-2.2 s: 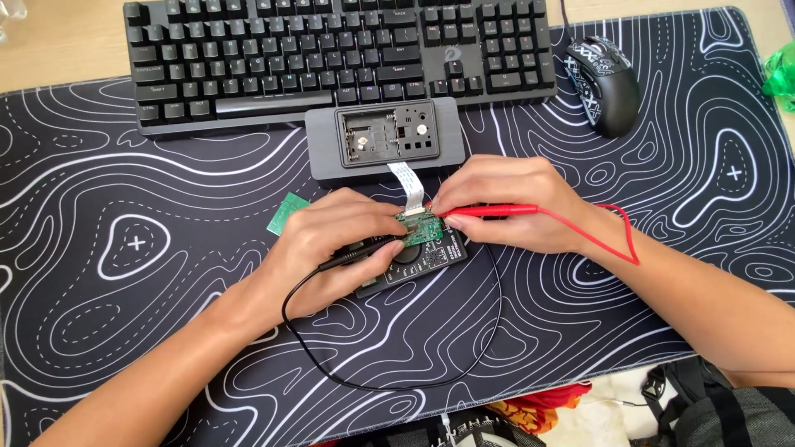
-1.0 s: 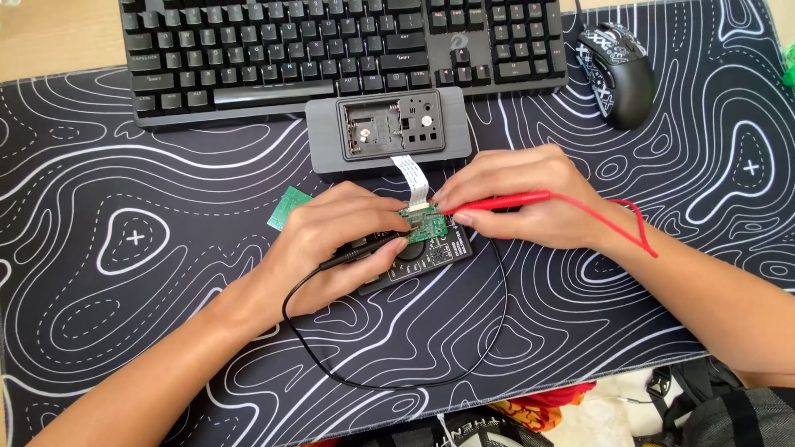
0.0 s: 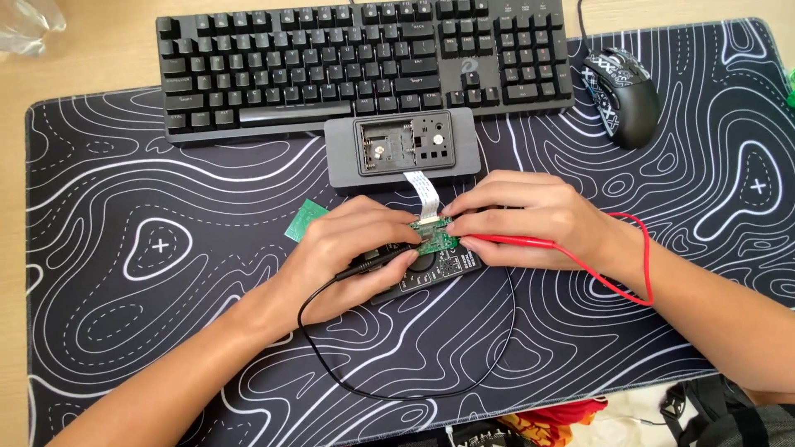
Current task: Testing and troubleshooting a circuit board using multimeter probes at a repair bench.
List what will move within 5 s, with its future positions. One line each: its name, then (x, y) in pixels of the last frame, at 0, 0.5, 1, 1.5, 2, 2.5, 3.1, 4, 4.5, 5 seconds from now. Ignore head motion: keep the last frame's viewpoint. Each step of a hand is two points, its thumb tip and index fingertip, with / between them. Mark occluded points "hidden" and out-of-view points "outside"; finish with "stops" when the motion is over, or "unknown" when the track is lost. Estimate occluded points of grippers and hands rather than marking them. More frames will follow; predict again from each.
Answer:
red multimeter probe: (509, 240) (514, 237) (514, 226) (503, 215) (513, 208) (515, 208) (495, 217) stops
right hand: (464, 230)/(453, 234) (466, 228)/(459, 234) (467, 225)/(457, 229) (455, 220)/(446, 222) (464, 215)/(453, 219) (467, 215)/(460, 223) (449, 223)/(439, 224) (438, 225)/(432, 225) (444, 225)/(437, 228) (446, 229)/(438, 227)

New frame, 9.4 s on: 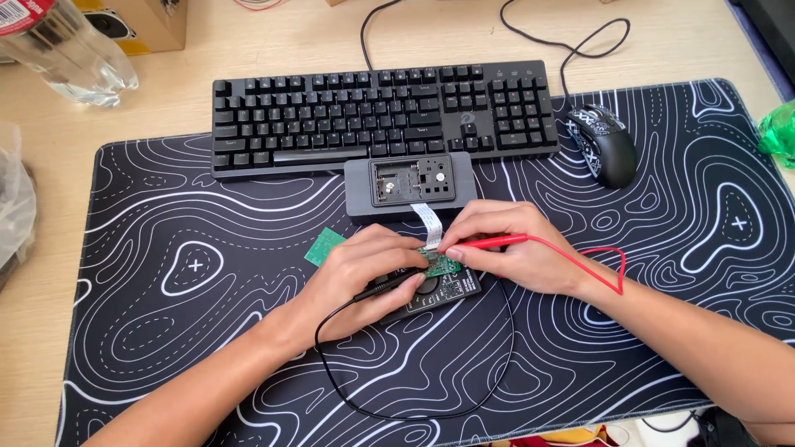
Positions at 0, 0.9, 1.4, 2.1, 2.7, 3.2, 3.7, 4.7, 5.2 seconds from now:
red multimeter probe: (487, 242) (484, 250) (491, 250) (505, 233) (508, 231) (502, 235) (500, 260) (499, 267) (505, 262)
right hand: (448, 250)/(437, 249) (445, 254)/(435, 256) (452, 255)/(443, 255) (466, 245)/(458, 248) (467, 245)/(460, 246) (463, 249)/(454, 246) (458, 258)/(449, 260) (460, 261)/(451, 266) (465, 256)/(459, 261)

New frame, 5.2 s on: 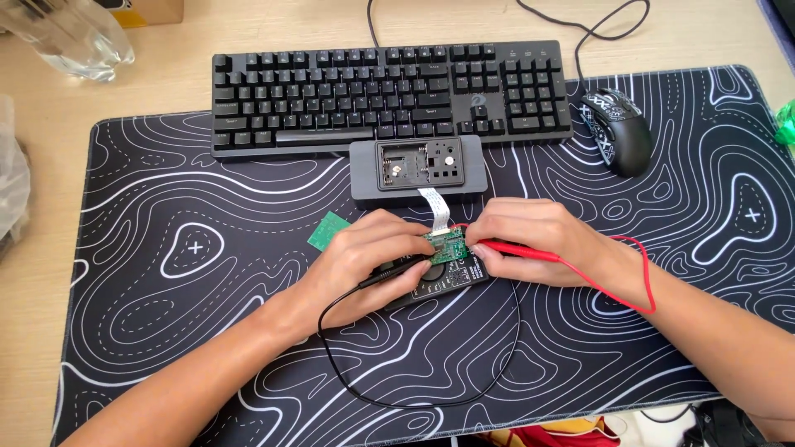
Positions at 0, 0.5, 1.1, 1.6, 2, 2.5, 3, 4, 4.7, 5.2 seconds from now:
red multimeter probe: (515, 250) (509, 228) (505, 203) (508, 207) (508, 223) (495, 249) (501, 250) (499, 241) (507, 235) (506, 241)
right hand: (473, 243)/(467, 248) (469, 233)/(466, 233) (462, 219)/(454, 217) (467, 220)/(460, 223) (475, 234)/(470, 221) (469, 248)/(459, 245) (475, 240)/(466, 245) (468, 245)/(459, 235) (477, 238)/(467, 229) (476, 247)/(466, 238)

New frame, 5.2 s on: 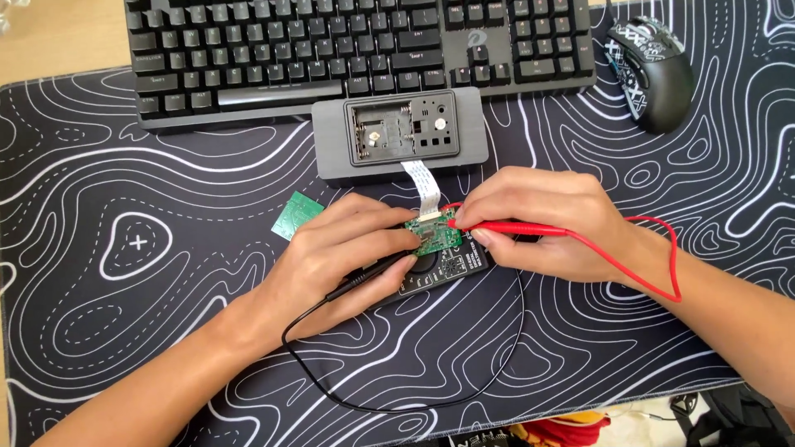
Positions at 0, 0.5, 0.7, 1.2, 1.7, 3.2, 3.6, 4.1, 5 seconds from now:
red multimeter probe: (509, 227) (497, 238) (497, 233) (510, 219) (502, 232) (502, 217) (504, 214) (492, 230) (501, 221)
right hand: (472, 234)/(460, 223) (465, 244)/(447, 232) (467, 239)/(449, 227) (478, 230)/(461, 218) (469, 245)/(452, 228) (470, 224)/(455, 217) (473, 224)/(454, 211) (464, 244)/(444, 227) (469, 232)/(451, 217)

